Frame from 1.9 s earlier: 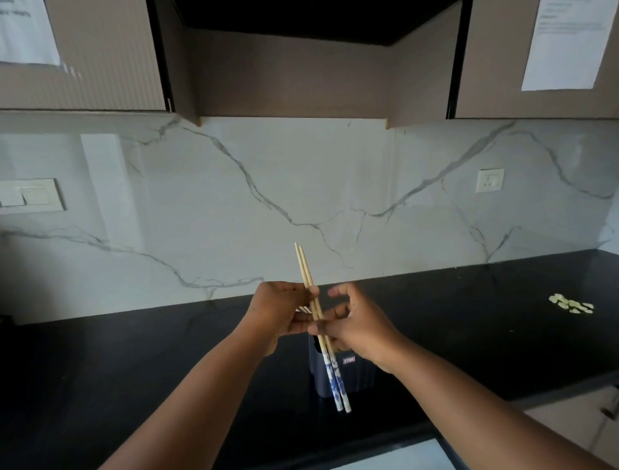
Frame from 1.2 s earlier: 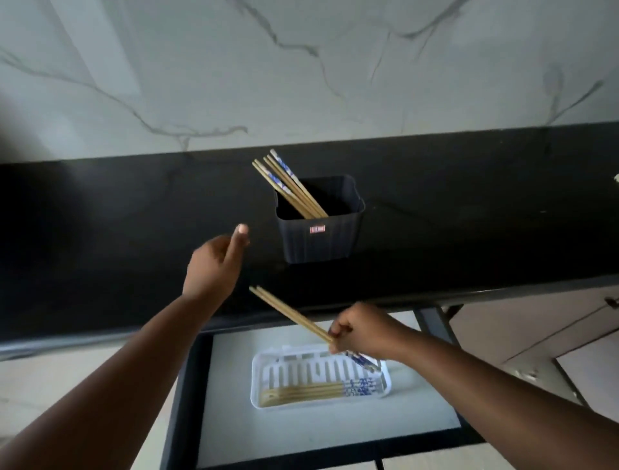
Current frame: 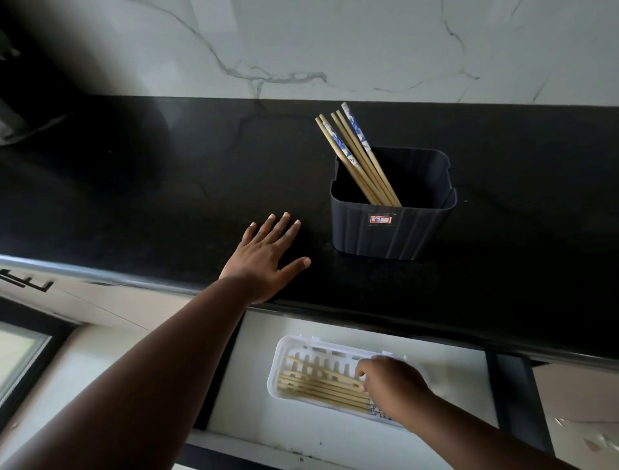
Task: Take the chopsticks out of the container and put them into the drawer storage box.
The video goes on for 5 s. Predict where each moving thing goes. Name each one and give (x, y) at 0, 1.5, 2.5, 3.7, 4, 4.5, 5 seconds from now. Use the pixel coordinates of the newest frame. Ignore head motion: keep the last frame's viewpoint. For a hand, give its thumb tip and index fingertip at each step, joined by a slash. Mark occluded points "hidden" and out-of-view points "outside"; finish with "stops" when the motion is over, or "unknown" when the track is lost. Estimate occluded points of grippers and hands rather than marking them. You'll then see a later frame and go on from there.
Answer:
pair of wooden chopsticks with blue-white ends: hidden (360, 150) outside (408, 20) (332, 159) (332, 364) (345, 370)
left hand: (306, 256)/(298, 216) (310, 250)/(312, 235) (458, 5)/outside (416, 20)/(430, 28) (300, 64)/(315, 118) (298, 255)/(288, 219) (298, 258)/(288, 218)
right hand: (375, 378)/(363, 380) (367, 159)/(379, 164) outside (380, 133)/(384, 129) (345, 250)/(350, 239) (378, 392)/(376, 386) (410, 388)/(402, 392)

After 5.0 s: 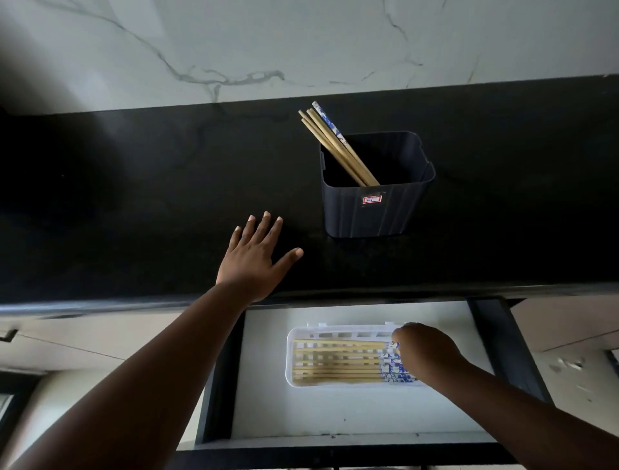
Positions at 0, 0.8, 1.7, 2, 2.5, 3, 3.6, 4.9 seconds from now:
pair of wooden chopsticks with blue-white ends: (356, 346) (352, 355) (346, 358) (344, 356) (345, 351) hidden hidden hidden
pair of wooden chopsticks with blue-white ends: hidden hidden hidden hidden hidden (337, 140) (348, 156) (380, 7)
left hand: (298, 250)/(278, 214) (299, 248)/(279, 214) (296, 250)/(277, 215) (298, 250)/(279, 215) (297, 249)/(279, 213) (297, 249)/(275, 211) (301, 248)/(277, 210) (288, 143)/(269, 115)
right hand: (416, 349)/(411, 353) (407, 348)/(400, 354) (380, 359)/(358, 350) (374, 357)/(364, 362) (371, 345)/(355, 336) (349, 183)/(344, 183) (347, 170)/(350, 157) outside

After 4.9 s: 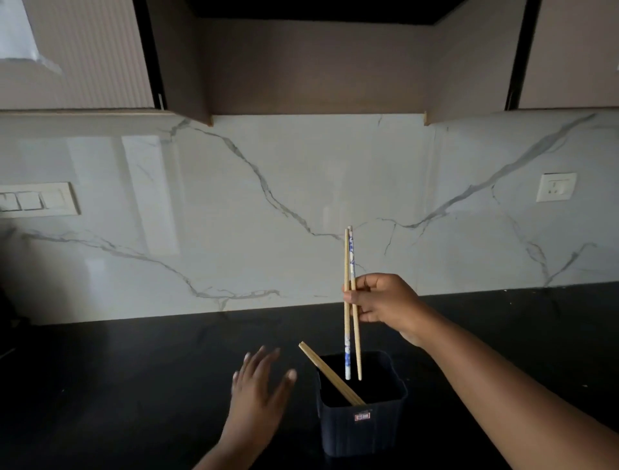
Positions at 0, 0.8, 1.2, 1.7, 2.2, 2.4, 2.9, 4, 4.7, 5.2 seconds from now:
pair of wooden chopsticks with blue-white ends: (351, 303) (303, 287) (307, 322) (309, 341) (325, 352) (335, 357) (375, 467) outside outside hidden
left hand: (296, 372)/(280, 346) (296, 298)/(307, 291) (308, 331)/(323, 321) (316, 350)/(327, 331) (331, 363)/(339, 358) (342, 368)/(348, 363) (313, 415)/(305, 422) outside/(269, 434) outside/(271, 433) outside/(268, 429)
right hand: (344, 296)/(341, 292) (318, 280)/(296, 276) (327, 310)/(297, 304) (330, 320)/(307, 288) (320, 321)/(322, 318) (326, 326)/(328, 326) outside/(366, 469) outside outside (343, 404)/(343, 410)

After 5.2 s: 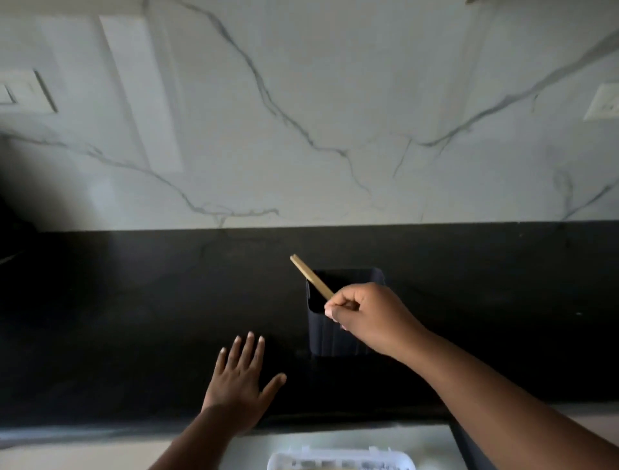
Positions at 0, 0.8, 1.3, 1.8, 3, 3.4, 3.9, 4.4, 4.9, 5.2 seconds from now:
pair of wooden chopsticks with blue-white ends: (323, 288) (317, 282) (319, 283) (323, 277) outside outside outside hidden hidden hidden
left hand: (282, 370)/(259, 330) (284, 385)/(260, 360) (282, 374)/(260, 344) (279, 375)/(260, 329) (281, 376)/(261, 334) (282, 374)/(262, 333) (283, 373)/(263, 331) stops
right hand: (328, 311)/(328, 316) (321, 284)/(321, 279) (322, 285)/(327, 280) (328, 282)/(328, 284) outside outside outside (319, 444)/(314, 443) (333, 294)/(333, 295) (324, 283)/(328, 288)

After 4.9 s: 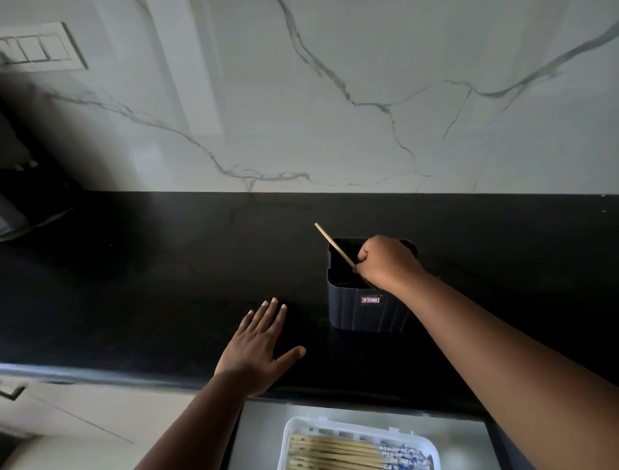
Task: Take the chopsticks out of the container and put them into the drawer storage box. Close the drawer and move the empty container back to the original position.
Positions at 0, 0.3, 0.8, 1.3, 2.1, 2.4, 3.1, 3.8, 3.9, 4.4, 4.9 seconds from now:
single wooden chopstick: (351, 263) (351, 251) (334, 205) (336, 451) outside hidden hidden hidden hidden hidden hidden
dark ribbed plastic container: (371, 288) (371, 288) (371, 288) (371, 288) (371, 288) (371, 288) (371, 288) (371, 288) (371, 288) (368, 283) (363, 252)
kitchen drawer with black rim: (360, 442) (360, 442) (360, 442) (360, 442) (360, 442) outside outside (363, 438) (363, 438) hidden hidden
left hand: (301, 345)/(282, 298) (301, 346)/(282, 298) (302, 349)/(282, 299) (301, 349)/(283, 301) (299, 349)/(277, 314) outside outside (293, 408)/(269, 345) (307, 402)/(281, 331) (325, 246)/(322, 233) (333, 220)/(343, 218)
right hand: (361, 269)/(360, 270) (351, 256)/(355, 262) (346, 242)/(332, 224) (345, 458)/(331, 452) outside outside outside (392, 419)/(431, 361) (409, 367)/(455, 321) (409, 251)/(390, 260) (398, 226)/(388, 227)

